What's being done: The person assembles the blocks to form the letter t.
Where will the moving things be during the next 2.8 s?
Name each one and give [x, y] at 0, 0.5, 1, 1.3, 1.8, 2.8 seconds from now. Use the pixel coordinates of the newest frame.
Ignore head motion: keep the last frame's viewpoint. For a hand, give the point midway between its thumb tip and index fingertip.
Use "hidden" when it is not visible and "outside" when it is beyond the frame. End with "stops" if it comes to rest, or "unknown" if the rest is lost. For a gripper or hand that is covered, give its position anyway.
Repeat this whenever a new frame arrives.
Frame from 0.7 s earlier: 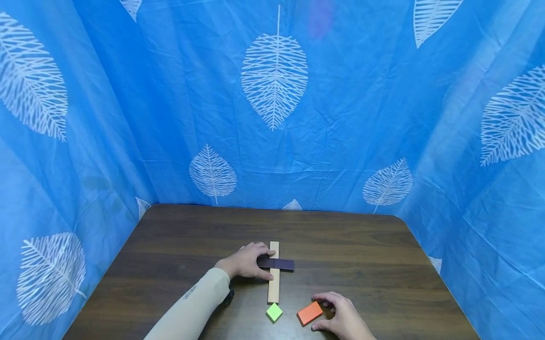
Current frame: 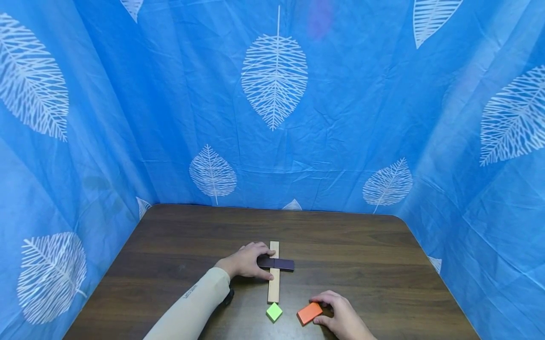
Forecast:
orange rectangular block: [310, 314] [309, 313] [304, 315] [298, 321] [290, 325] [288, 326]
right hand: [312, 313] [313, 314] [308, 318] [304, 326] [297, 330] [294, 333]

